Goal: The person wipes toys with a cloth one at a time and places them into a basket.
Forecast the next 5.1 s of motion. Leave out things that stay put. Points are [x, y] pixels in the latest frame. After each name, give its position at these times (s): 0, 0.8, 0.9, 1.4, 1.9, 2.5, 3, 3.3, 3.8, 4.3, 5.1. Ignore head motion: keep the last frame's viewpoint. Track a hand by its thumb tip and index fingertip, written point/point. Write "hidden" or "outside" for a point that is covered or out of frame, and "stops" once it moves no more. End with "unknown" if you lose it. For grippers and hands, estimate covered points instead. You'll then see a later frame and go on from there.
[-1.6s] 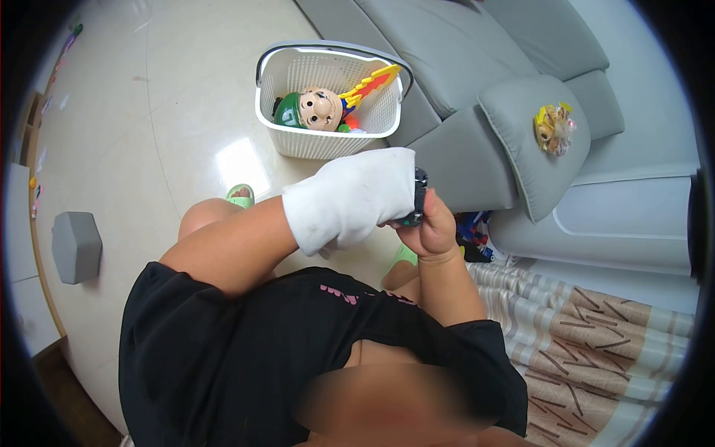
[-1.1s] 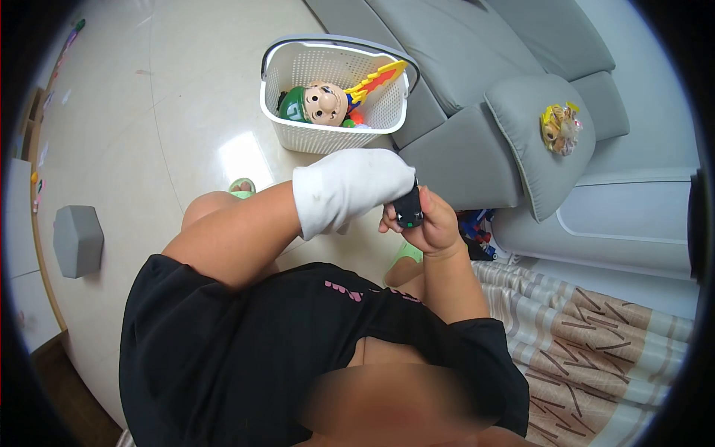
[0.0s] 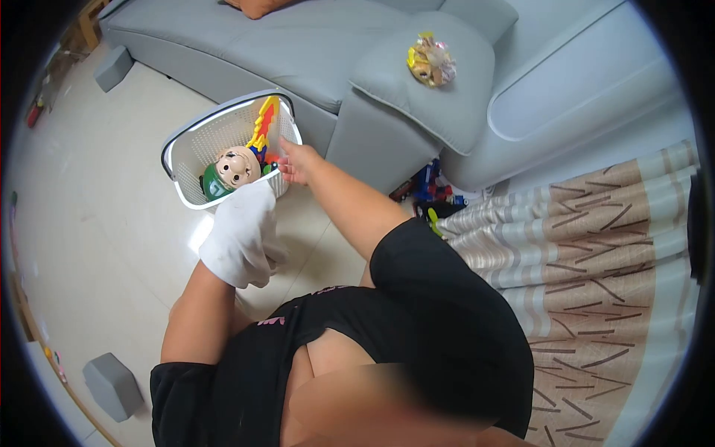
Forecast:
white cloth: [244, 235] [352, 217] [365, 215] [358, 232] [358, 250] [362, 254] [267, 234] [233, 223] [229, 229] [230, 238] [234, 238]
lime green bunny rattle: [433, 221] [433, 221] [433, 221] [433, 221] [444, 228] [472, 201] [329, 174] [290, 179] [286, 195] [296, 193] [292, 197]
left hand: [272, 212]/[274, 192] [361, 238]/[368, 212] [374, 237]/[377, 207] [361, 252]/[358, 225] [368, 272]/[359, 240] [380, 283]/[370, 221] [289, 217]/[292, 209] [248, 192]/[251, 190] [246, 199]/[249, 196] [266, 209]/[256, 177] [253, 213]/[261, 201]
right hand: [279, 137]/[281, 154] [458, 219]/[457, 221] [472, 218]/[474, 223] [458, 223]/[464, 228] [432, 216]/[433, 208] [505, 205]/[498, 206] [384, 132]/[373, 140] [327, 145]/[322, 146] [306, 206]/[301, 182] [315, 203]/[310, 184] [312, 205]/[306, 187]

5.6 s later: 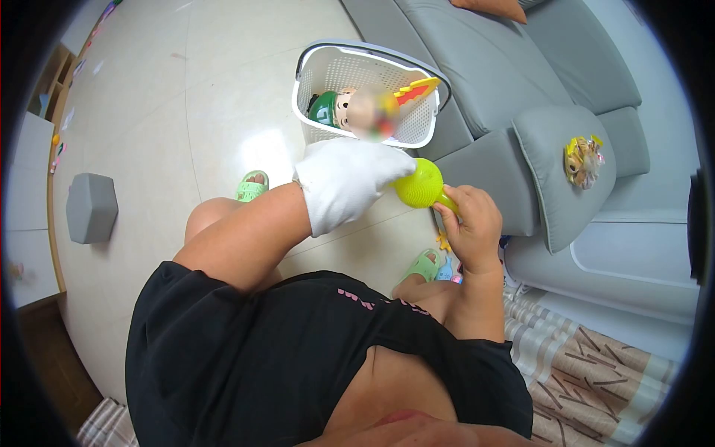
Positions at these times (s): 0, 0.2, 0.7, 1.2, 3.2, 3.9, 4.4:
white cloth: [349, 181] [341, 179] [343, 179] [328, 161] [350, 187] [355, 197] [350, 190]
lime green bunny rattle: [421, 184] [409, 187] [410, 186] [435, 163] [423, 164] [420, 160] [416, 163]
left hand: [394, 173]/[401, 169] [383, 170]/[391, 164] [381, 172]/[389, 168] [377, 137]/[384, 134] [376, 146]/[395, 133] [368, 210]/[379, 199] [389, 186]/[399, 176]
right hand: [438, 206]/[448, 190] [431, 208]/[441, 190] [430, 207]/[441, 191] [445, 193]/[448, 185] [424, 195]/[436, 182] [425, 192]/[432, 184] [420, 194]/[432, 188]

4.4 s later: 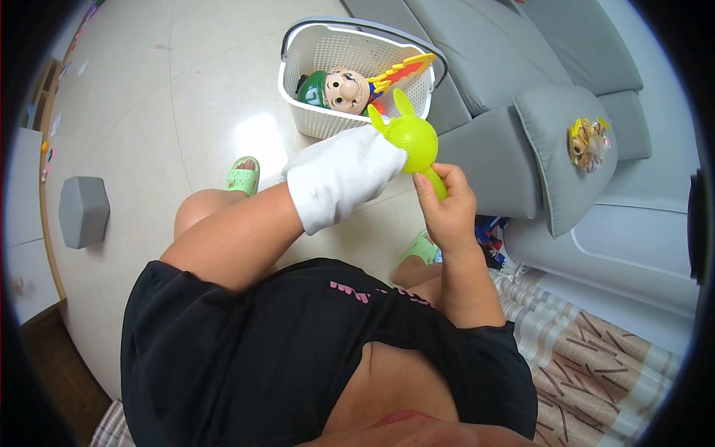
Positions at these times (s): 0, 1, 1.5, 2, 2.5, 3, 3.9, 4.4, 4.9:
white cloth: [341, 174] [334, 167] [345, 172] [336, 165] [323, 152] [306, 139] [288, 135] [261, 139] [262, 138]
lime green bunny rattle: [412, 143] [442, 139] [420, 144] [417, 147] [416, 152] [412, 154] [435, 141] [411, 106] [385, 101]
left hand: [383, 169]/[394, 158] [391, 154]/[392, 159] [410, 151]/[415, 158] [386, 156]/[390, 146] [377, 148]/[379, 123] [352, 120]/[355, 114] [334, 140]/[334, 106] [315, 117]/[312, 102] [305, 109]/[302, 107]
right hand: [417, 177]/[430, 170] [455, 162]/[427, 170] [435, 165]/[404, 178] [438, 167]/[405, 183] [438, 175]/[407, 190] [436, 175]/[405, 194] [449, 164]/[415, 171] [423, 117]/[417, 120] [393, 101]/[402, 101]

